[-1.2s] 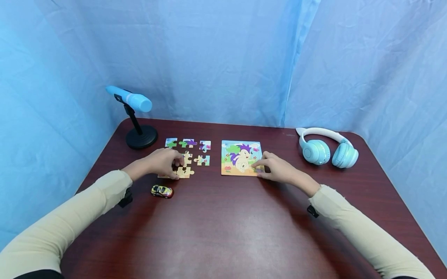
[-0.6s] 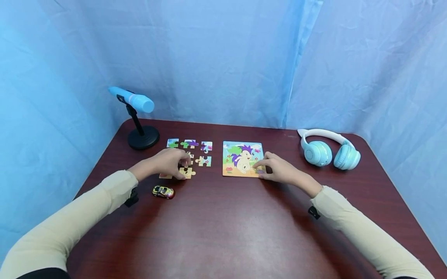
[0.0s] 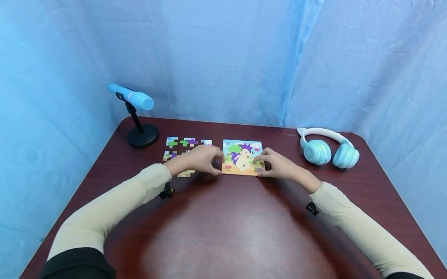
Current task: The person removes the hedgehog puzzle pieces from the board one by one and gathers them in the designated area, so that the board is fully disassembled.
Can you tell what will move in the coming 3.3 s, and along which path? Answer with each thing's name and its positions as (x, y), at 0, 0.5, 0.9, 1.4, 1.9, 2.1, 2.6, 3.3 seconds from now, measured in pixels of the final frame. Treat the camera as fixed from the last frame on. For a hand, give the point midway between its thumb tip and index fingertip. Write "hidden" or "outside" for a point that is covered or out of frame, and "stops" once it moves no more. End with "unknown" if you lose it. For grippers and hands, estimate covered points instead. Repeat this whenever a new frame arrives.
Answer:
left hand: (225, 168) (250, 168) (255, 169) (254, 168) (256, 168) (256, 168) (256, 166) (248, 164)

